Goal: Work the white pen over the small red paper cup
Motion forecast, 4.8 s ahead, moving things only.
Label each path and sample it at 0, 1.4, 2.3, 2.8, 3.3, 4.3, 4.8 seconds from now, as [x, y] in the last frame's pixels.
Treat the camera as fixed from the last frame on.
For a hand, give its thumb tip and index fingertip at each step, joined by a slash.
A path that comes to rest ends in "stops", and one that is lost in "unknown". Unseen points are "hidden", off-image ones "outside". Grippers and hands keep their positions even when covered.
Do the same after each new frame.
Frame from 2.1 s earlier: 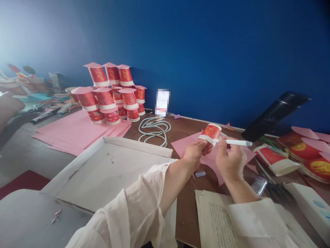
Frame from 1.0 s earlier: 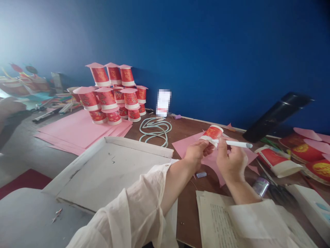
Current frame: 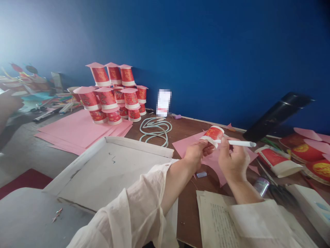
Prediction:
small red paper cup: [213, 135] [213, 134] [212, 135] [211, 135] [212, 134] [207, 128] [210, 128]
white pen: [236, 143] [233, 143] [234, 143] [234, 143] [234, 143] [224, 145] [223, 145]
left hand: [207, 140]/[210, 140] [206, 140]/[209, 140] [206, 140]/[209, 140] [205, 140]/[209, 140] [205, 139]/[209, 140] [200, 136]/[202, 136] [203, 137]/[206, 137]
right hand: [223, 140]/[222, 139] [221, 140]/[220, 139] [221, 140]/[220, 139] [222, 140]/[220, 139] [222, 140]/[220, 139] [215, 145]/[218, 138] [215, 144]/[217, 139]

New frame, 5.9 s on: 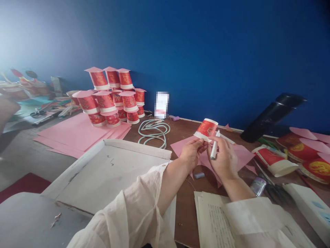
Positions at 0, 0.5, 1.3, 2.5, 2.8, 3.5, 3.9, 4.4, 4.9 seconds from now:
white pen: [216, 145] [224, 149] [224, 150] [224, 150] [224, 149] [224, 148] stops
right hand: [209, 145]/[210, 138] [216, 143]/[215, 136] [212, 143]/[214, 141] stops

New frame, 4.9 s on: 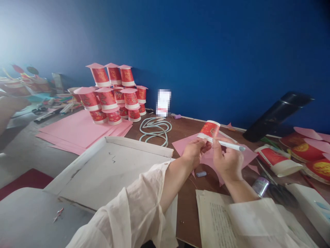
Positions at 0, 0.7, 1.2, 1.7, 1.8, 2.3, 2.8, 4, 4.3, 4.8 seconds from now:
white pen: [228, 145] [232, 144] [230, 143] [229, 143] [230, 143] [229, 144] [235, 144] [229, 143] stops
right hand: [215, 141]/[214, 139] [218, 140]/[218, 137] [216, 140]/[215, 139] [217, 140]/[216, 138] [217, 140]/[216, 138] [217, 140]/[216, 138] [222, 140]/[222, 137] [217, 141]/[216, 137] stops

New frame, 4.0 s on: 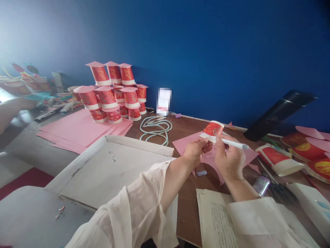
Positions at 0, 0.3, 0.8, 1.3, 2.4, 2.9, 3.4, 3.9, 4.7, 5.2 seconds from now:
white pen: [230, 143] [231, 143] [232, 143] [233, 142] [237, 143] [234, 142] [233, 142] [236, 142] [235, 141] [239, 142]
right hand: [218, 140]/[217, 136] [219, 139]/[217, 136] [219, 139]/[218, 136] [220, 139]/[219, 137] [223, 139]/[222, 137] [221, 139]/[220, 138] [220, 139]/[219, 137] [223, 139]/[221, 137] [221, 139]/[220, 138] [225, 138]/[223, 137]

